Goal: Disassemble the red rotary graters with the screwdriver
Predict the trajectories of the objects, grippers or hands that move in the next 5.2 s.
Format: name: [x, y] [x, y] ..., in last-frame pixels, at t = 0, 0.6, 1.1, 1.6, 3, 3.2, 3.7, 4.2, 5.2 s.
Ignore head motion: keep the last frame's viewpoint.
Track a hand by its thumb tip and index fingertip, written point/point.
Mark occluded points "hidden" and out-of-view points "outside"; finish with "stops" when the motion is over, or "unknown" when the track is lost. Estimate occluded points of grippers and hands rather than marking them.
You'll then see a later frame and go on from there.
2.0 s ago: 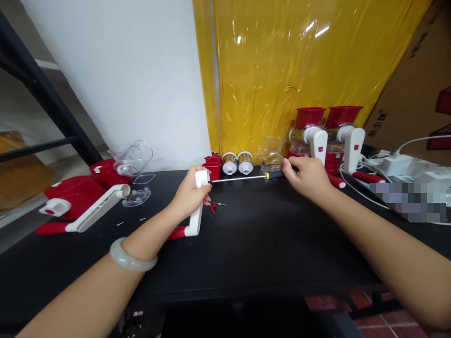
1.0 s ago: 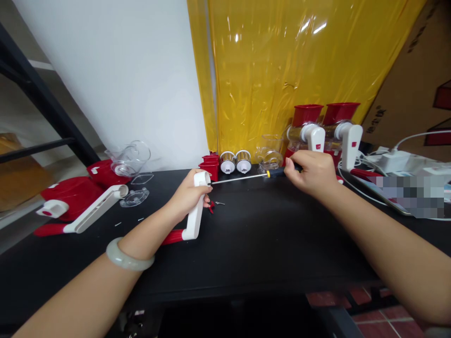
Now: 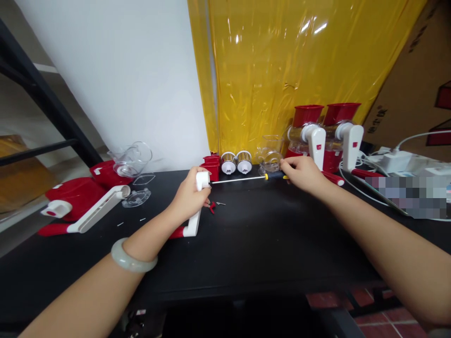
right hand: [279, 163]/[287, 177] [282, 162]/[291, 176] [283, 163]/[292, 176] [281, 165]/[283, 168] [280, 166]/[288, 176] [280, 166]/[287, 174] [273, 168]/[280, 183] [277, 165]/[283, 183] [279, 164]/[279, 169]

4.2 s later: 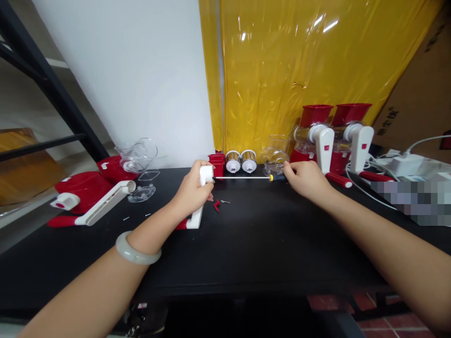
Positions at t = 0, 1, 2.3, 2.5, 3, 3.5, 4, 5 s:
right hand: [284, 164]/[289, 183] [286, 163]/[286, 168] [288, 162]/[293, 177] [289, 162]/[295, 174] [280, 167]/[286, 187] [283, 165]/[291, 182] [288, 163]/[293, 177] [286, 159]/[287, 174]

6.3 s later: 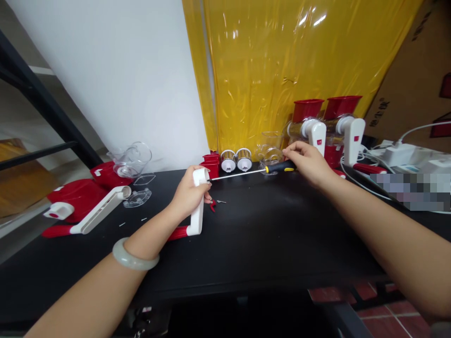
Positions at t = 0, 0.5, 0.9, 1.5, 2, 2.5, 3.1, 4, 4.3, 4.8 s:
white crank arm with red grip: [197, 213] [198, 213] [196, 211] [194, 213] [195, 210] [195, 210] [192, 207] stops
left hand: [212, 187]/[206, 172] [209, 185]/[205, 169] [210, 185]/[203, 170] [212, 186]/[205, 172] [210, 184]/[204, 169] [211, 183]/[203, 169] [207, 181]/[200, 167] stops
right hand: [283, 152]/[287, 157] [284, 150]/[284, 168] [287, 147]/[286, 164] [287, 152]/[291, 152] [282, 148]/[283, 165] [282, 151]/[287, 160] [278, 155]/[283, 154] [281, 151]/[282, 157] [283, 149]/[283, 164] [280, 153]/[284, 156]

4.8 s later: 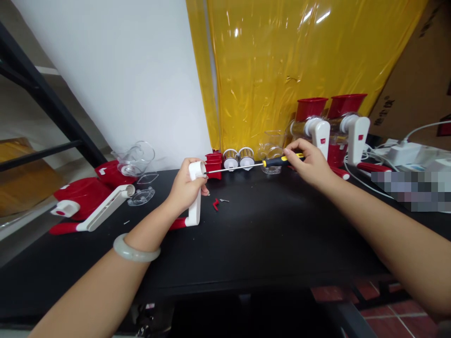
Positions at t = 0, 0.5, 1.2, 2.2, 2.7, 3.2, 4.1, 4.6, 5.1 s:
right hand: [283, 151]/[286, 155] [283, 153]/[285, 151] [287, 141]/[292, 148] [287, 142]/[292, 154] [288, 143]/[292, 153] [282, 150]/[285, 153] [283, 148]/[286, 155] [286, 151]/[288, 151] [280, 151]/[283, 160]

